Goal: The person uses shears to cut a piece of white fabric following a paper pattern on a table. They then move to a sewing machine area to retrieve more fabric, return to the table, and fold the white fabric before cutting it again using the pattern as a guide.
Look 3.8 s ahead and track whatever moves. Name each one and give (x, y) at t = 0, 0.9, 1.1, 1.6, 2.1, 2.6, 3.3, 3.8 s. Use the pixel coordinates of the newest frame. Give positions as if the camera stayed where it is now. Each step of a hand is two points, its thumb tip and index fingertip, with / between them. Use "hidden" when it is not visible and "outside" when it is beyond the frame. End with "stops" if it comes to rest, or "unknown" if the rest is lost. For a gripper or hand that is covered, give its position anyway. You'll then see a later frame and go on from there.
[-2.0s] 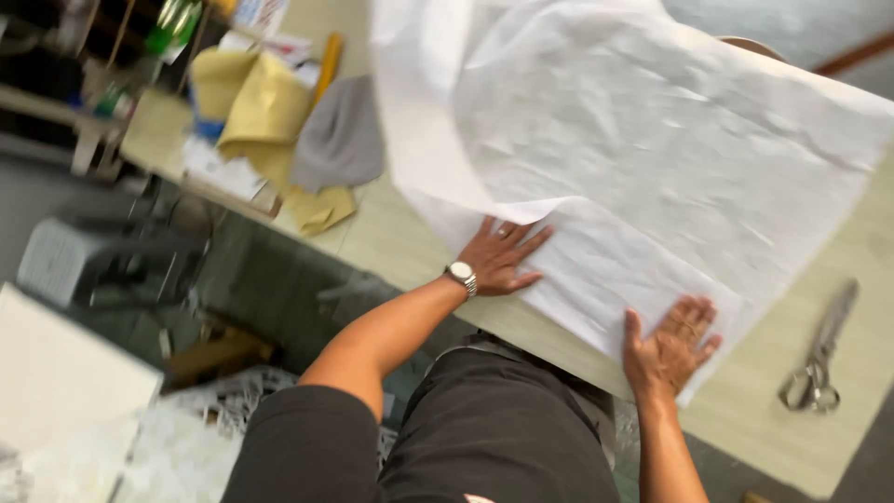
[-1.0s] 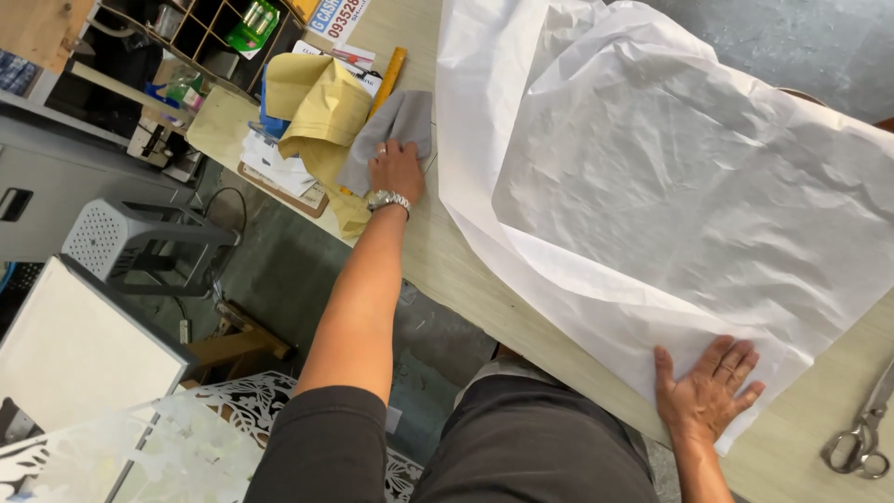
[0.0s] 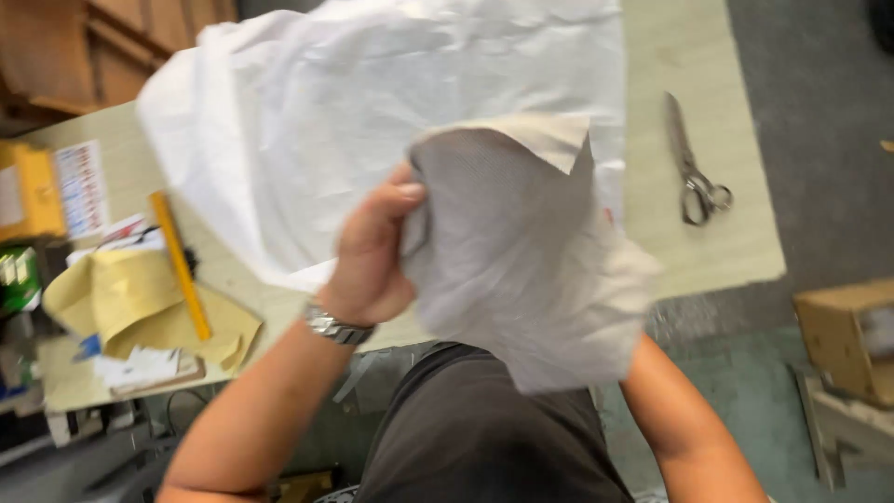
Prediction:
gray fabric piece: (520, 251) (436, 162) (446, 114) (444, 137) stops
yellow paper pattern: (133, 300) (133, 300) (133, 300) (133, 300) (133, 300) (16, 299) (495, 252) (539, 288)
left hand: (424, 193)/(454, 162) (378, 123)/(373, 119) (440, 139)/(427, 96) (487, 257)/(460, 212) (249, 291)/(220, 276) outside (461, 306)/(469, 301) (468, 249)/(432, 208)
right hand: (549, 256)/(589, 208) (534, 260)/(562, 206) (541, 255)/(565, 203) (555, 258)/(576, 201) (562, 249)/(584, 211) (345, 323)/(327, 294) (589, 260)/(573, 244) (623, 292)/(628, 285)

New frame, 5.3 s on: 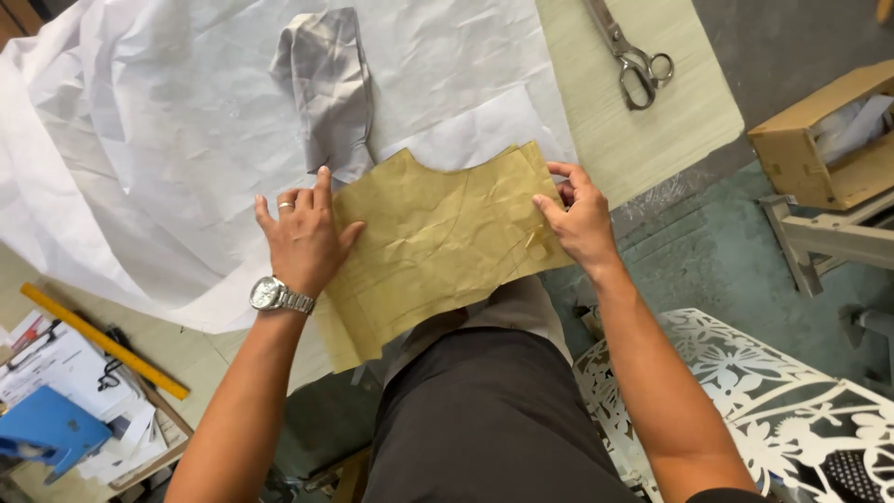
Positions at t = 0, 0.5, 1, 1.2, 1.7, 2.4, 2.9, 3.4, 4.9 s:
yellow paper pattern: (436, 240) (385, 207) (392, 194) (412, 193) (424, 192) (433, 194) (442, 200) stops
metal shears: (624, 49) (624, 49) (624, 49) (624, 49) (624, 49) (624, 49) (624, 49) (650, 85) (554, 287)
left hand: (356, 228)/(322, 172) (269, 175)/(262, 153) (495, 209)/(486, 157) (492, 214)/(483, 161) (493, 217)/(487, 163) (521, 227)/(519, 168) (521, 230)/(520, 168) (506, 232)/(522, 167) (467, 222)/(511, 165)
right hand: (534, 200)/(546, 164) (512, 178)/(523, 139) (526, 154)/(531, 156) (528, 154)/(543, 155) (537, 155)/(548, 157) (552, 157)/(564, 139) (630, 97)/(641, 71) (652, 97)/(665, 81) (551, 334)/(580, 340)

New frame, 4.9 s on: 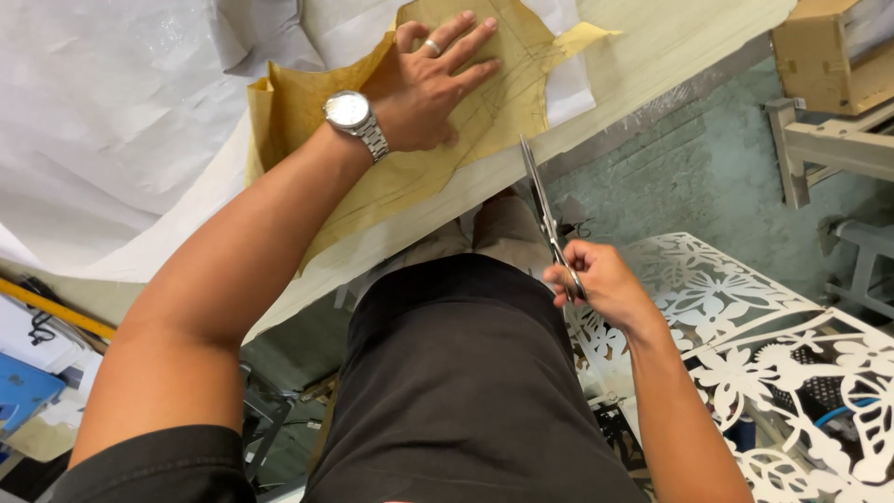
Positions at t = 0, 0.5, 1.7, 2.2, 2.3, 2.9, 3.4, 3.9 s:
yellow paper pattern: (405, 154) (397, 154) (416, 115) (415, 93) (418, 91) (422, 93) (420, 81) (426, 97)
metal shears: (548, 221) (514, 235) (509, 222) (515, 216) (516, 216) (510, 218) (506, 206) (501, 206)
left hand: (446, 140)/(499, 63) (454, 140)/(482, 96) (445, 151)/(451, 135) (446, 142)/(453, 126) (446, 147)/(454, 126) (447, 147)/(459, 118) (432, 140)/(462, 111) (481, 109)/(488, 63)
right hand: (541, 270)/(572, 276) (515, 286)/(544, 290) (494, 271)/(523, 271) (497, 266)/(523, 268) (496, 266)/(525, 268) (489, 268)/(520, 270) (483, 258)/(517, 269) (474, 254)/(509, 264)

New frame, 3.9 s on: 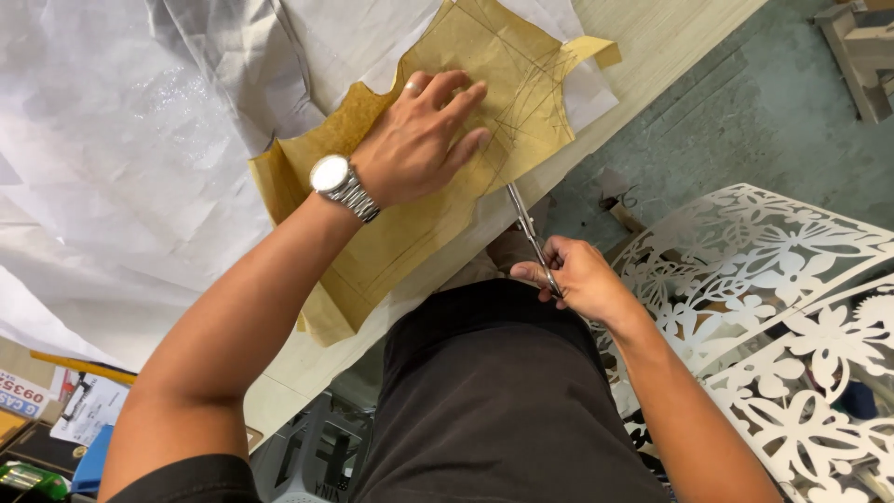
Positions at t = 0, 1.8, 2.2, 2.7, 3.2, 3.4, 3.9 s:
yellow paper pattern: (426, 175) hidden (391, 179) (387, 183) (384, 195) (378, 192) (375, 193)
metal shears: (527, 226) (518, 224) (515, 220) (500, 204) (483, 156) (476, 142) (472, 108)
right hand: (511, 270)/(549, 273) (492, 270)/(519, 275) (482, 270)/(519, 273) (467, 253)/(499, 265) (439, 220)/(464, 237) (432, 202)/(453, 214) (447, 177)/(455, 166)

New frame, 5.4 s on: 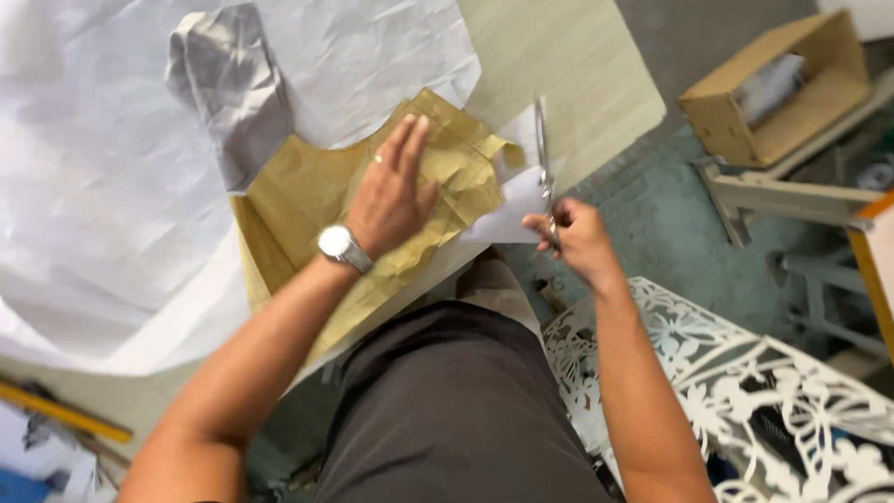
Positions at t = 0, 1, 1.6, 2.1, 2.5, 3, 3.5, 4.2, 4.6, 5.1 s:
yellow paper pattern: (366, 203) (393, 238) (424, 251) (434, 235) (433, 238) (433, 238) (432, 234) (436, 228) (318, 356) (345, 366)
metal shears: (545, 179) (600, 43) stops
small triangular white fabric piece: (511, 198) (513, 131) (523, 140) (516, 143) (517, 144) (517, 143) (514, 142) (510, 122) (505, 132) (511, 126)
left hand: (433, 188)/(437, 134) (521, 190)/(503, 130) (509, 171)/(503, 150) (496, 201)/(483, 180) (492, 204)/(494, 179) (493, 202)/(493, 176) (492, 204)/(497, 174) (474, 211)/(501, 184) (350, 267)/(267, 283) (288, 371)/(271, 367)
right hand: (521, 219)/(541, 228) (531, 147)/(546, 114) (538, 153)/(548, 131) (502, 126)/(525, 106) (495, 120)/(521, 98) (512, 116)/(524, 99) (506, 109)/(527, 83) (523, 179)/(508, 156) (521, 179)/(506, 153) (524, 175)/(519, 156)

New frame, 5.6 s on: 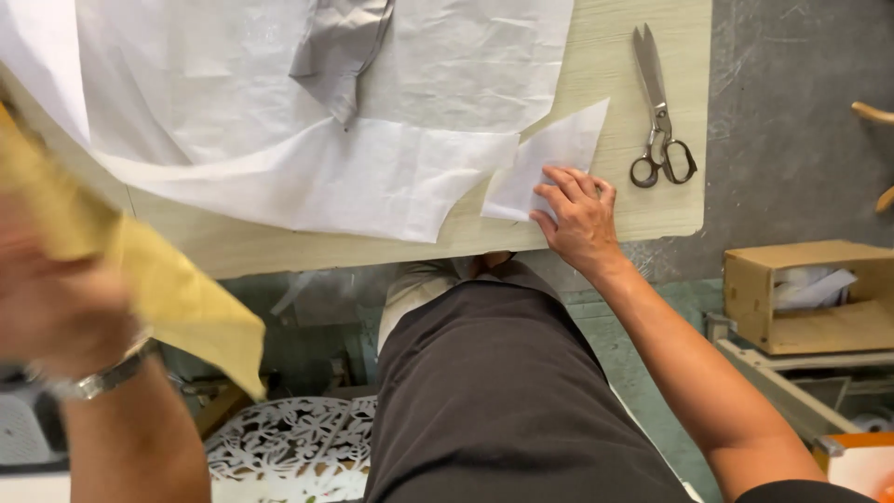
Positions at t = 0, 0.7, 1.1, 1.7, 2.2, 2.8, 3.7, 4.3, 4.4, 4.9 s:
yellow paper pattern: (337, 240) (407, 161) (416, 165) (422, 148) (429, 147) (435, 142) (424, 151) (417, 154) stops
small triangular white fabric piece: (552, 165) (587, 152) (571, 187) (571, 202) stops
right hand: (533, 213)/(538, 194) (535, 217)/(542, 204) (539, 222)/(566, 180) (538, 228)/(580, 174) (549, 226)/(584, 169) (586, 214)/(598, 205) (542, 231)/(553, 210) (537, 238)/(556, 211) (534, 239)/(555, 212) (527, 245)/(550, 215)

